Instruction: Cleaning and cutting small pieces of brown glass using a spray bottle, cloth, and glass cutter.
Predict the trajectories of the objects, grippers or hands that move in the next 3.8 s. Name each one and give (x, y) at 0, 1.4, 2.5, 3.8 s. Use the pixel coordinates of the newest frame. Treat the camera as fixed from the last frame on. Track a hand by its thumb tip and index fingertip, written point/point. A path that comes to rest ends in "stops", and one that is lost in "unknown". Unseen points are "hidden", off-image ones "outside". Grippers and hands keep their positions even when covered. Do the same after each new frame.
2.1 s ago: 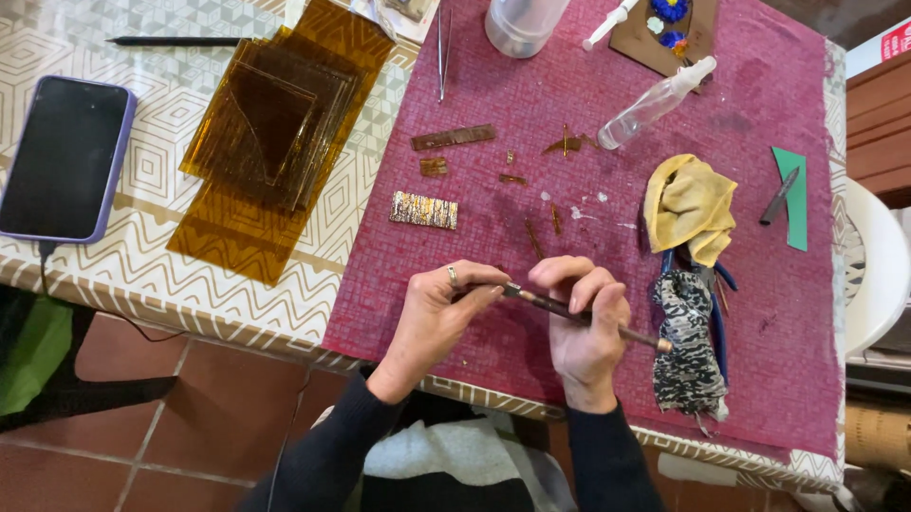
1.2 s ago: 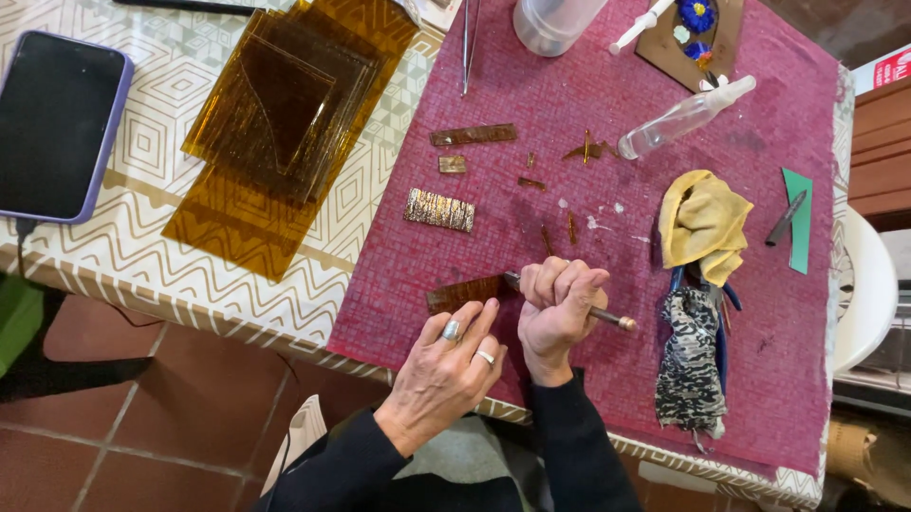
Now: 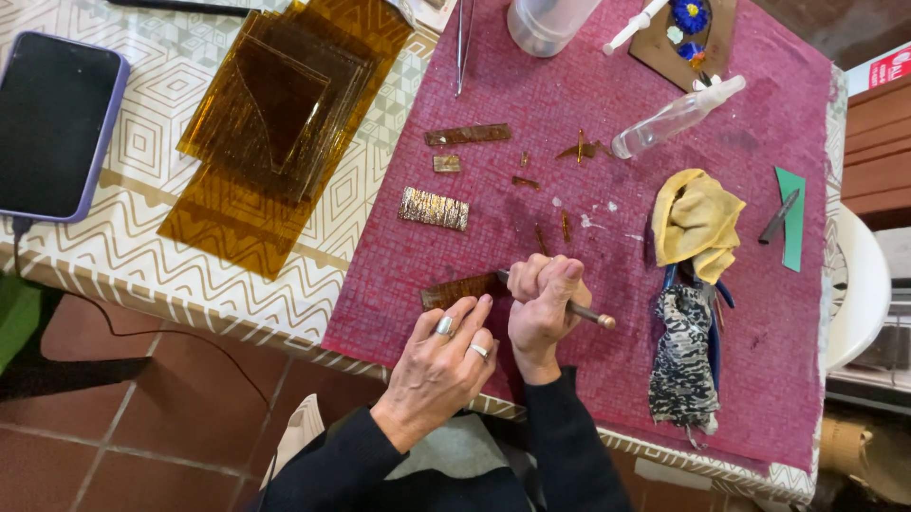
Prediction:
glass cutter: (561, 302) (598, 364) (576, 277) (576, 277)
wide amber glass strip: (461, 290) (469, 285) (472, 282) (500, 262)
large blue-handled pliers: (715, 341) (715, 341) (685, 312) (567, 414)
left hand: (488, 346)/(477, 337) (484, 331)/(482, 316) (454, 304)/(442, 268) (475, 271)/(469, 251)
right hand: (575, 267)/(543, 295) (604, 313)/(575, 339) (677, 323)/(682, 330) (581, 500)/(562, 451)

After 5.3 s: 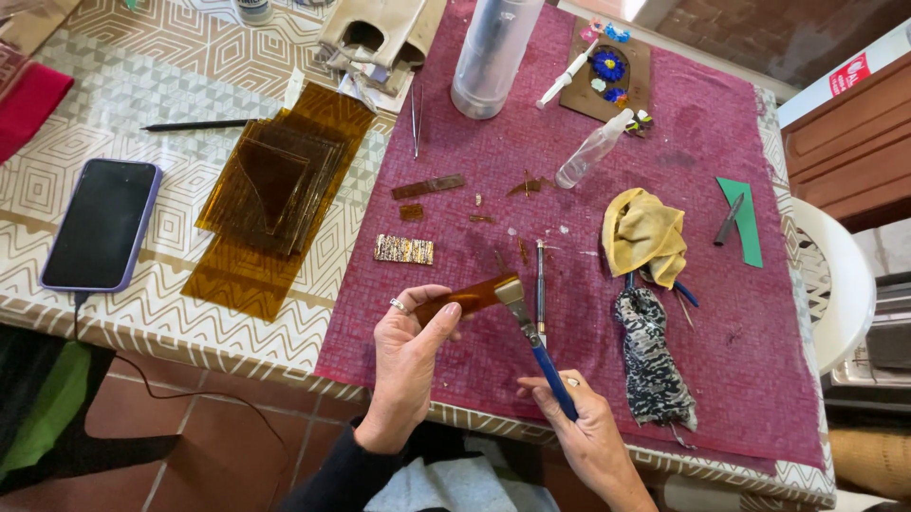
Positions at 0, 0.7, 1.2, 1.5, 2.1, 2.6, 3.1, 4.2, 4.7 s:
wide amber glass strip: (470, 297) (463, 289) (453, 277) (430, 278) (405, 186) (422, 146) (433, 153) stops
large blue-handled pliers: (538, 346) (533, 337) (565, 291) (603, 287) (603, 283) (613, 244) stops
textured amber glass rectangle: (404, 250) (404, 250) (404, 250) (404, 250) (404, 250) (404, 250) (404, 250) (404, 250) (402, 220)
left hand: (454, 306)/(448, 289) (451, 296)/(444, 281) (427, 275)/(432, 269) (403, 268)/(417, 263) (377, 176)/(383, 166) (402, 136)/(400, 124) (379, 187)/(382, 182) (380, 203)/(376, 187) (386, 226)/(380, 213)
right hand: (536, 390)/(522, 382) (539, 385)/(521, 383) (571, 340)/(576, 322) (591, 335)/(601, 315) (575, 305)/(589, 282) (442, 162)/(436, 130) (448, 166)/(445, 142) (450, 179)/(448, 166) (443, 196)/(445, 183)

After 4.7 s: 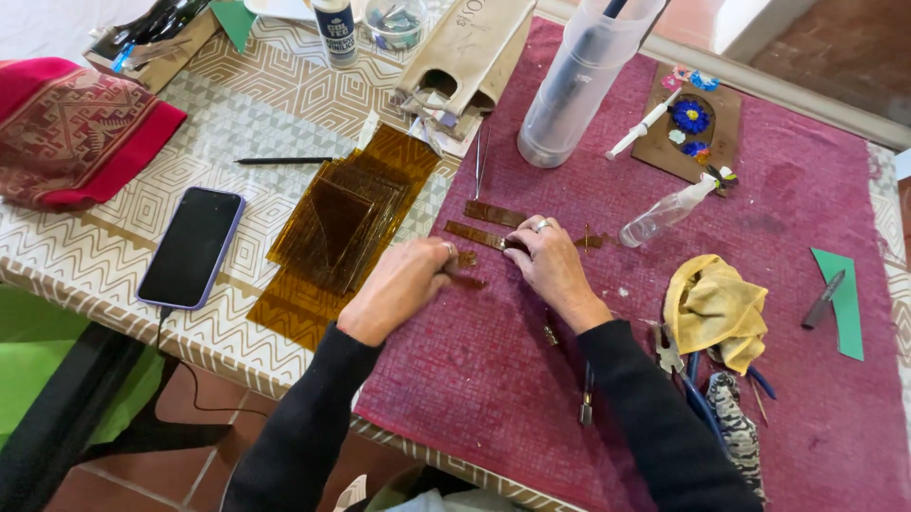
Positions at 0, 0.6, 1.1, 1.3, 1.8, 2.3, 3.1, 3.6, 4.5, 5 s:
glass cutter: (588, 384) (588, 384) (588, 384) (588, 384) (588, 384) (588, 384) (588, 384) (588, 384) (708, 272) (668, 248)
textured amber glass rectangle: (461, 280) (500, 215) (504, 205) stops
long narrow amber glass strip: (478, 236) (500, 260) (498, 257) (518, 244) (491, 205) (484, 200) (512, 202) (500, 196) stops
small amber glass square: (467, 259) (467, 259) (467, 259) (467, 259) (467, 259) (468, 256) (497, 203) hidden hidden hidden
small amber glass offcut: (551, 336) (551, 336) (551, 336) (551, 336) (551, 336) (551, 336) (551, 336) (551, 336) (559, 339) (569, 293)
left hand: (446, 283)/(442, 270) (483, 226)/(485, 223) (467, 205)/(486, 192) (454, 203)/(465, 188) (469, 269)/(458, 216) (470, 261)/(464, 248) (491, 209)/(492, 192) (493, 211)/(502, 197) (548, 344)/(560, 331) (561, 298)/(563, 285)
right hand: (508, 254)/(511, 242) (527, 278)/(530, 264) (530, 273)/(533, 255) (551, 261)/(554, 242) (521, 216)/(523, 204) (504, 222)/(506, 201) (510, 220)/(517, 174) (566, 237)/(564, 204) (702, 268)/(697, 265) (700, 288)/(717, 269)

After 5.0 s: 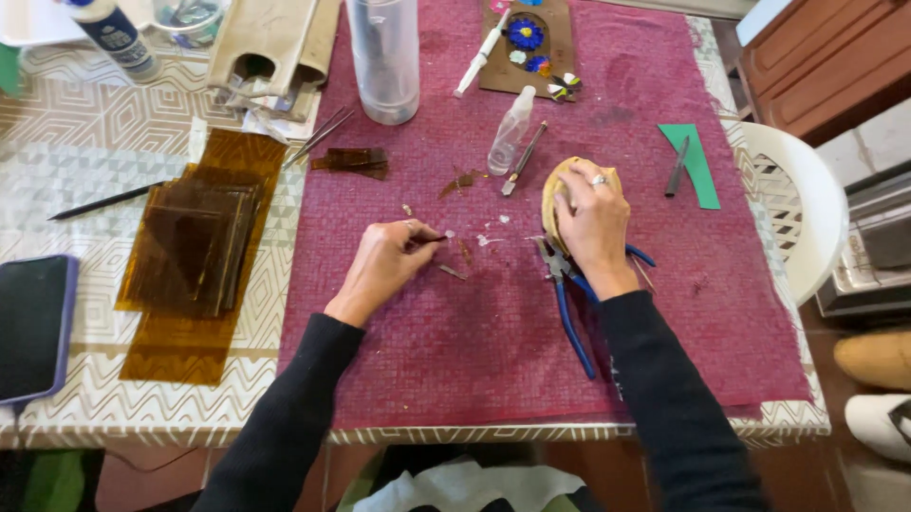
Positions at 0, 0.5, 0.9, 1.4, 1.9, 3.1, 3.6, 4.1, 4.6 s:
small amber glass offcut: (436, 239) (433, 220) (426, 223) (423, 216) (387, 228) (409, 244) (409, 244) (409, 244) hidden
yellow cloth: (572, 199) (601, 162) (594, 143) (566, 172) stops
tall translucent plastic container: (384, 51) (384, 51) (384, 51) (384, 51) (384, 51) (397, 137) (384, 146) (388, 148) (393, 144)
left hand: (435, 245)/(434, 233) (422, 231)/(426, 221) (414, 233)/(412, 213) (413, 228)/(414, 212) (403, 229)/(400, 222) (381, 176)/(366, 146) (363, 182)/(354, 145) (372, 190)/(359, 149) (418, 214)/(372, 159)
right hand: (556, 194)/(562, 172) (612, 166)/(622, 129) (609, 149)/(628, 113) (592, 175)/(594, 160) outside (419, 210)/(412, 194) (422, 223)/(406, 203) (428, 185)/(417, 162) (396, 165)/(388, 143)

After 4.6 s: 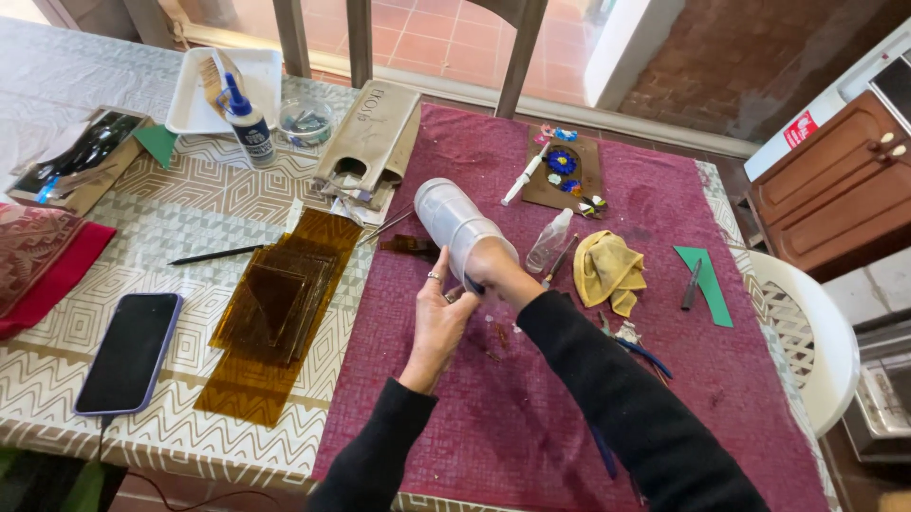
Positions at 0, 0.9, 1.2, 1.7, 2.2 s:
left hand: (480, 290)/(446, 242) (483, 309)/(454, 256) stops
right hand: (462, 249)/(457, 231) (446, 260)/(445, 240) (443, 273)/(443, 256) (405, 284)/(402, 262) (439, 267)/(440, 243)

